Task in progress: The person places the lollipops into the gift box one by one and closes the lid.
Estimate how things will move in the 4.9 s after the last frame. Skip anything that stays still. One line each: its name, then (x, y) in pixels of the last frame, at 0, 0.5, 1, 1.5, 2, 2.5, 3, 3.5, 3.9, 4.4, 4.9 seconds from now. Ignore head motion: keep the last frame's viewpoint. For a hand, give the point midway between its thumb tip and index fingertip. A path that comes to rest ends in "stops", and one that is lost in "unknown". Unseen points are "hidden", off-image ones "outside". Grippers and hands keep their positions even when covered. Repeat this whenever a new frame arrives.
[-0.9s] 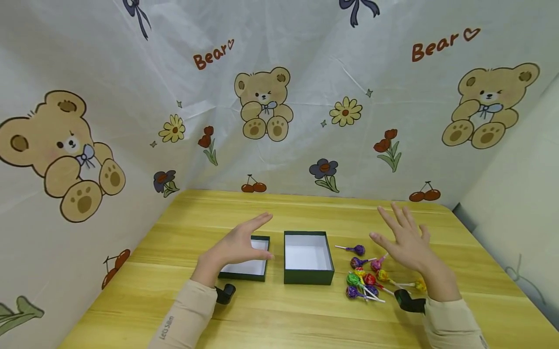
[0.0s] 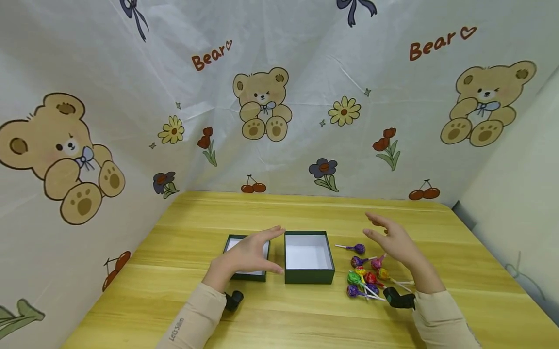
purple lollipop: (357, 249) (357, 249) (357, 249) (357, 249) (356, 249) (356, 248) (354, 238) (343, 237) (334, 245) (323, 254) (320, 258)
right hand: (369, 221) (368, 229) (361, 242) (361, 246) (362, 250) (362, 249) (360, 241) (351, 240) (340, 247) (329, 256) (326, 260)

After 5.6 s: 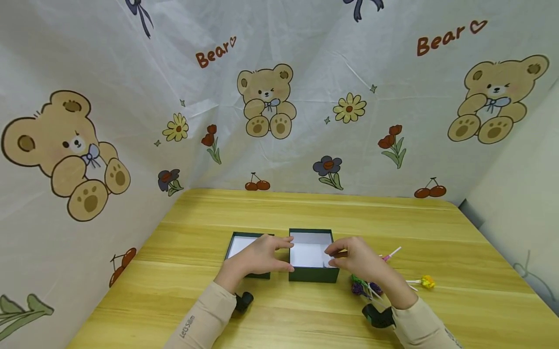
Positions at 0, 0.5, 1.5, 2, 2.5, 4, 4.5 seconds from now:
purple lollipop: (361, 260) (361, 260) (361, 260) (361, 260) (361, 260) (356, 246) (350, 244)
right hand: (331, 261) (339, 255) (360, 255) (362, 259) (362, 261) (358, 248) (352, 246)

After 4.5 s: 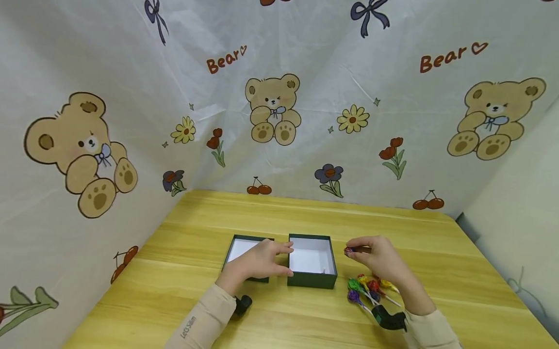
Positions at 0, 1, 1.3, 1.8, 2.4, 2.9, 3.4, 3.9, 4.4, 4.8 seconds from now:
purple lollipop: (349, 251) (337, 253) (337, 251) (322, 247) (313, 250) (305, 253) (305, 256) (301, 258) stops
right hand: (351, 253) (338, 255) (337, 253) (323, 249) (315, 251) (306, 254) (304, 258) (302, 259) stops

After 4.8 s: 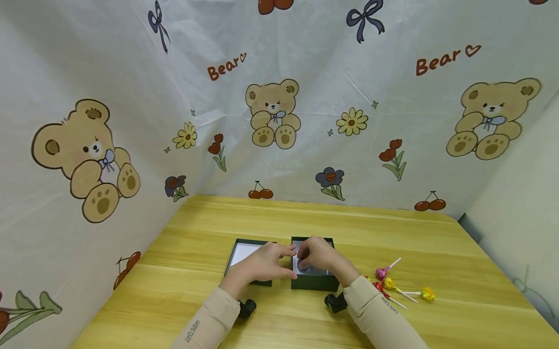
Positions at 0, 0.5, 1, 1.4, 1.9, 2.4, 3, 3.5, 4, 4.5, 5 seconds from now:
pink lollipop: (382, 273) (382, 273) (382, 273) (382, 273) (382, 273) (381, 274) (381, 274) (379, 264) (367, 253) (361, 252) (357, 248)
right hand: (302, 265) (304, 258) (343, 241) (372, 255) (383, 268) (382, 271) (382, 272) (380, 263) (367, 254) (361, 253) (358, 249)

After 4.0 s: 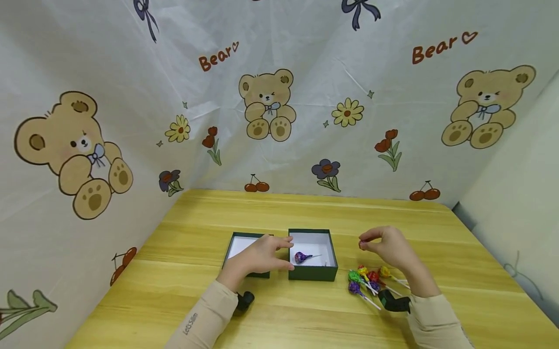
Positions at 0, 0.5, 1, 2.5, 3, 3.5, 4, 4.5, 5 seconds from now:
pink lollipop: (363, 244) (357, 243) (353, 240) (329, 242) (322, 247) (317, 252) (314, 255) (311, 257) (308, 262)
right hand: (364, 246) (358, 245) (355, 241) (330, 243) (322, 249) (317, 253) (314, 256) stops

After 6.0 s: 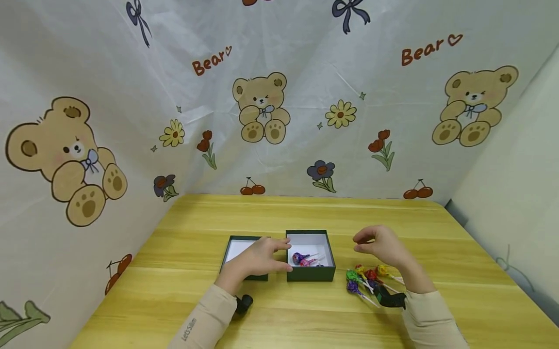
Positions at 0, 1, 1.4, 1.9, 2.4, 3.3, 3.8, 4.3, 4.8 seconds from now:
yellow lollipop: (383, 270) (382, 271) (381, 269) (378, 263) (374, 247) (343, 237) (325, 238) (308, 239) (305, 243)
right hand: (358, 247) (384, 271) (385, 272) (381, 264) (376, 250) (347, 236) (327, 238) (311, 240) (307, 243)

